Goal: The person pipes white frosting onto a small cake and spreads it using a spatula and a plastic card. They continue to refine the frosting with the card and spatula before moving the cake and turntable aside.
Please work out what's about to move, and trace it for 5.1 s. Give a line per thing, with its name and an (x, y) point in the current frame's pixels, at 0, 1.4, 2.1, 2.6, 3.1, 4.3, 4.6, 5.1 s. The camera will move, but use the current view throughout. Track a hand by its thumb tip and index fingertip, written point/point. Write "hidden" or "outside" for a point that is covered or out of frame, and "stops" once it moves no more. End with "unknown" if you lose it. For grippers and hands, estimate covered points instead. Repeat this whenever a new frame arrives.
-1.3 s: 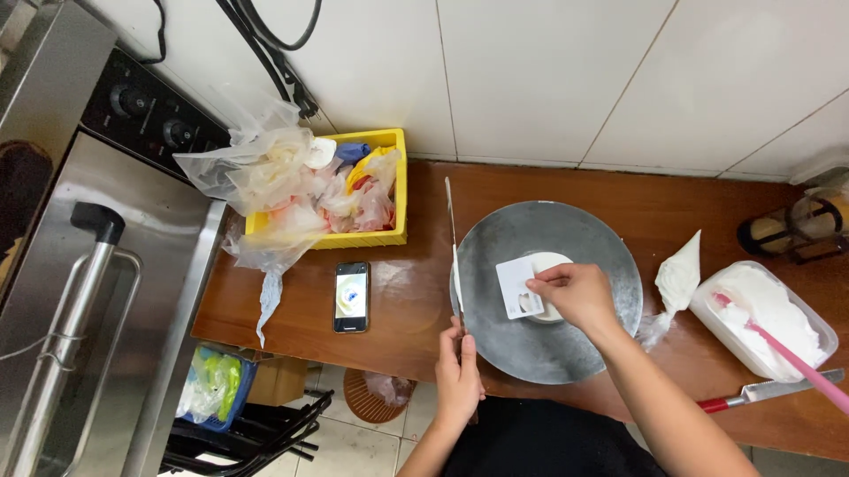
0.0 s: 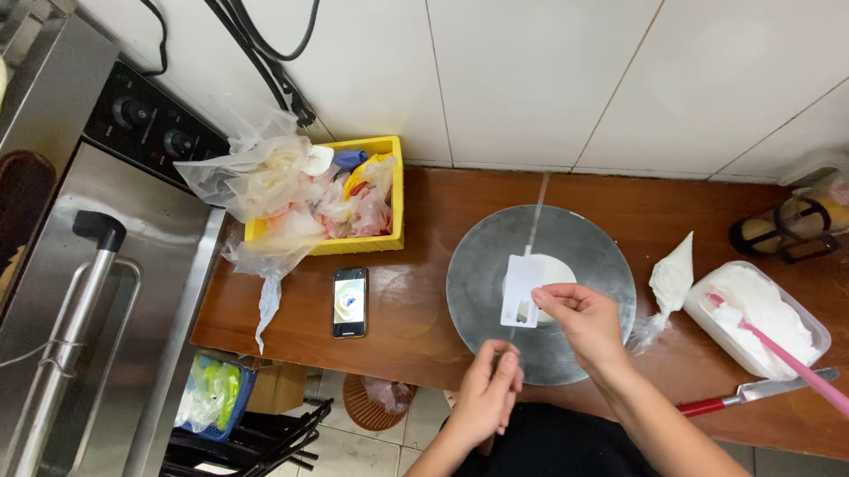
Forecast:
plastic scraper card: (523, 291) (546, 282) (516, 297) (522, 302) (551, 293) (587, 292) (616, 278) (554, 319)
long icing spatula with dark handle: (527, 265) (452, 270) (528, 269) (457, 289) (436, 277) (449, 288) (456, 281) (583, 284)
left hand: (510, 355)/(517, 356) (464, 328)/(461, 323) (513, 353)/(519, 355) (472, 354)/(474, 350) (452, 341)/(453, 338) (461, 353)/(458, 348) (466, 348)/(461, 341) (548, 379)/(549, 376)
right hand: (541, 297)/(540, 292) (559, 280)/(570, 278) (535, 301)/(534, 295) (537, 296)/(543, 292) (563, 289)/(573, 286) (602, 288)/(611, 287) (632, 284)/(635, 280) (581, 324)/(576, 326)

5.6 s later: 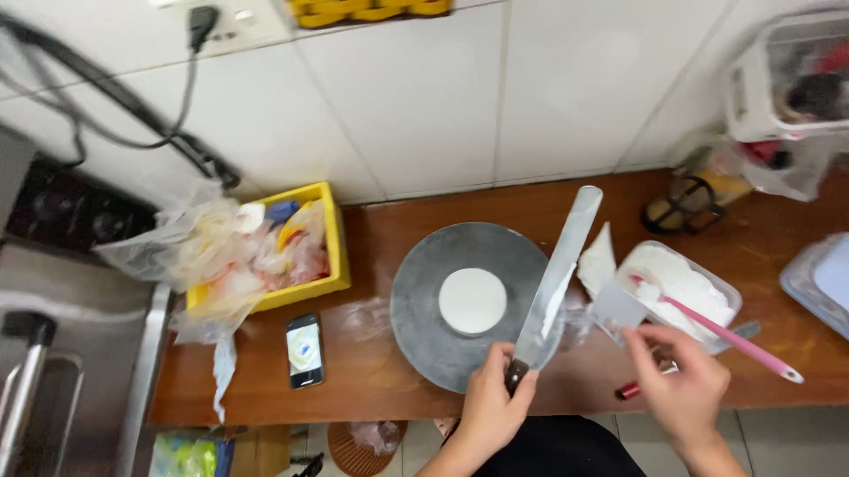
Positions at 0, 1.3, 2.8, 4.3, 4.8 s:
plastic scraper card: (618, 310) (621, 322) (600, 286) (502, 304) (503, 307)
long icing spatula with dark handle: (552, 291) (628, 282) (556, 286) (536, 290) (536, 290)
left hand: (533, 367)/(520, 352) (565, 355)/(552, 340) (592, 357)/(555, 319) (442, 381)/(445, 375) (409, 361)/(404, 358)
right hand: (630, 335)/(638, 328) (627, 334)/(628, 340) (603, 304)/(614, 299) (506, 326)/(514, 319) (506, 329)/(513, 323)

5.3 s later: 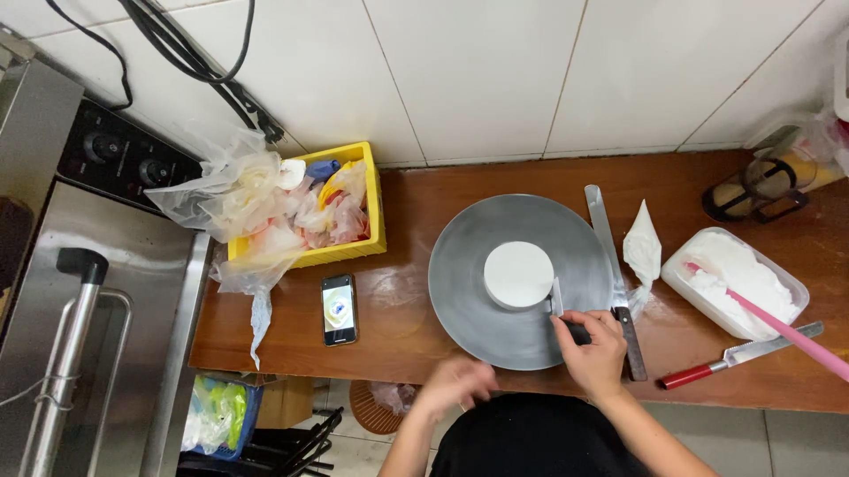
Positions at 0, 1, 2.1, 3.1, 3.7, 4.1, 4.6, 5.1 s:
plastic scraper card: (557, 298) (532, 329) (539, 309) (542, 301) (548, 303) (553, 296) stops
left hand: (499, 387)/(500, 392) (492, 377)/(489, 365) (407, 320)/(425, 316) (415, 312)/(446, 317) (415, 311)/(458, 325) (366, 307)/(407, 300) (410, 302)/(455, 324) (392, 298)/(414, 294)
right hand: (555, 321)/(565, 316) (551, 340)/(549, 333) (559, 316)/(555, 310) (558, 306)/(561, 300) (558, 308)/(562, 301) (564, 301)/(569, 296) stops

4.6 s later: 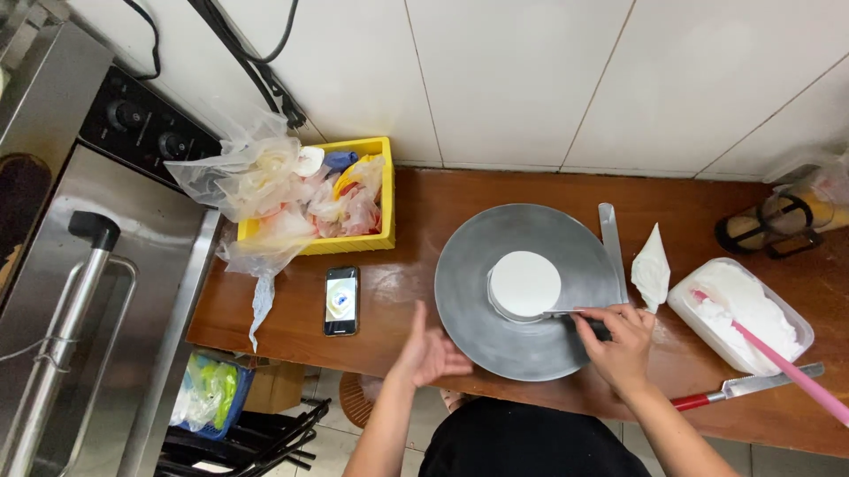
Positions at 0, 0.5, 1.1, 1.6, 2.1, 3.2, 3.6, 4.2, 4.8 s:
plastic scraper card: (562, 313) (566, 310) (593, 305) (720, 337) (731, 349) (634, 294) (575, 302) (583, 303) (616, 349)
left hand: (420, 302)/(461, 328) (402, 296)/(422, 294) (415, 293)/(443, 304) (448, 328)/(459, 338) (456, 340)/(468, 348) (447, 316)/(454, 324) (438, 294)/(443, 298) (439, 292)/(444, 297) (586, 347)/(576, 330)
right hand: (575, 319)/(582, 313) (578, 316)/(584, 312) (611, 316)/(615, 308) (707, 340)/(702, 340) (729, 373)/(731, 376) (647, 314)/(651, 312) (620, 290)/(622, 292) (604, 320)/(610, 316) (651, 353)/(656, 353)

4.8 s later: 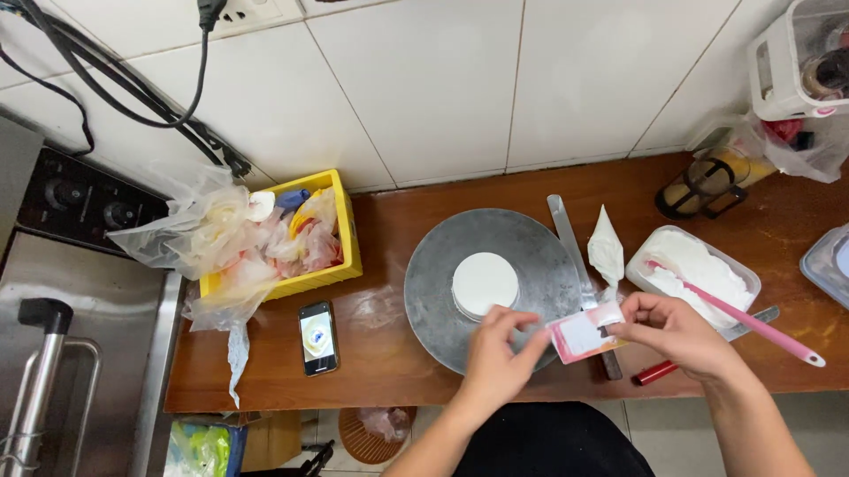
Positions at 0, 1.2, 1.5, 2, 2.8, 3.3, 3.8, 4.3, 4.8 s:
plastic scraper card: (586, 331) (533, 271) (535, 275) (534, 282) (531, 283) (528, 293) stops
left hand: (547, 336)/(537, 322) (444, 364)/(448, 373) (435, 341)/(432, 338) (449, 381)/(449, 382) (442, 357)/(439, 367) (450, 359)/(450, 370) (463, 389)/(467, 390) (413, 339)/(413, 333) (431, 343)/(430, 349)
right hand: (615, 329)/(620, 328) (541, 273)/(549, 267) (543, 276)/(553, 273) (543, 287)/(553, 284) (536, 302)/(541, 295) (531, 314)/(537, 309) stops

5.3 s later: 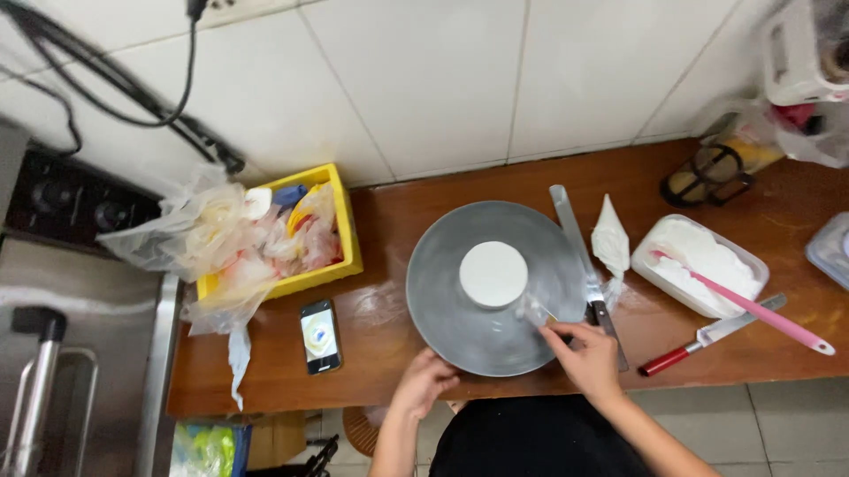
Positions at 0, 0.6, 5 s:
plastic scraper card: (536, 311) (669, 280) (660, 283)
left hand: (452, 375)/(460, 362) (471, 384)/(478, 376) (436, 325)/(424, 294)
right hand: (548, 329)/(556, 326) (664, 296)/(671, 305) (678, 311)/(670, 304)

